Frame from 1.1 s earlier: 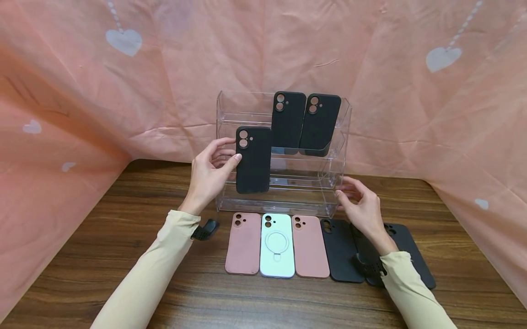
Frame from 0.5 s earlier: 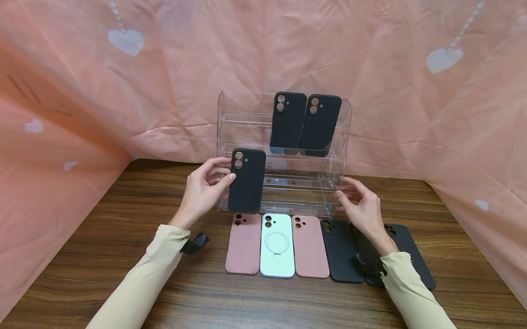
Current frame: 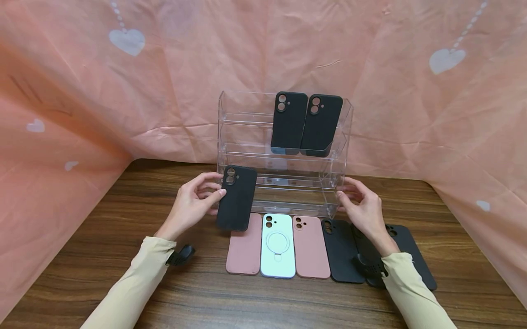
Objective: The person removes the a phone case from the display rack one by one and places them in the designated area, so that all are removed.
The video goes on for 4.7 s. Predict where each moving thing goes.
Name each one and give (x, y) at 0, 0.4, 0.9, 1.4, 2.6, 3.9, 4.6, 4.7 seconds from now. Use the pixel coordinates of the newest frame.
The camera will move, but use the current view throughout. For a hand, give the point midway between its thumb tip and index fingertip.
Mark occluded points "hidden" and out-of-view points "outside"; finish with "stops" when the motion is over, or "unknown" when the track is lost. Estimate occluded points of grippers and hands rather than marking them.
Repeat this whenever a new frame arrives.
black phone case: (236, 198) (223, 214) (214, 226) (209, 237) (212, 242) stops
left hand: (229, 185) (218, 198) (211, 210) (207, 218) (213, 224) (222, 198) (257, 161) (259, 158)

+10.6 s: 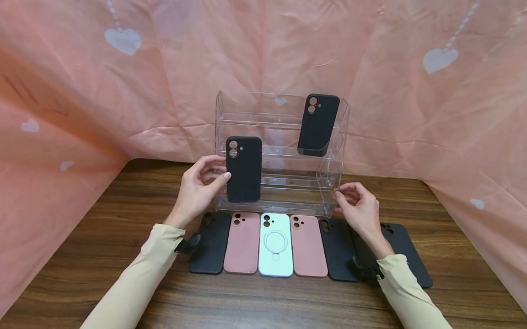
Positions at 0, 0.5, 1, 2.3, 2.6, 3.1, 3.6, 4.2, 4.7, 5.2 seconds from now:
black phone case: (244, 169) (230, 185) (215, 197) (178, 227) (175, 234) (179, 239) (179, 240) (183, 245) stops
left hand: (233, 169) (220, 182) (204, 192) (173, 215) (172, 221) (177, 228) (179, 232) (189, 210) (214, 196) (240, 183)

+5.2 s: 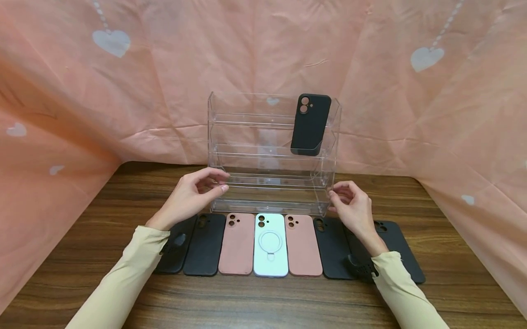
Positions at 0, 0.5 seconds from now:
left hand: (233, 184) (257, 166)

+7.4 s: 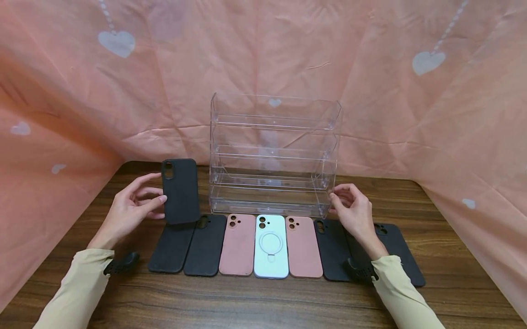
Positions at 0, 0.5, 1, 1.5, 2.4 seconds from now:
black phone case: (180, 192) (163, 205) (148, 222) (137, 233) (141, 241)
left hand: (169, 186) (151, 197) (138, 209) (131, 217) (139, 230)

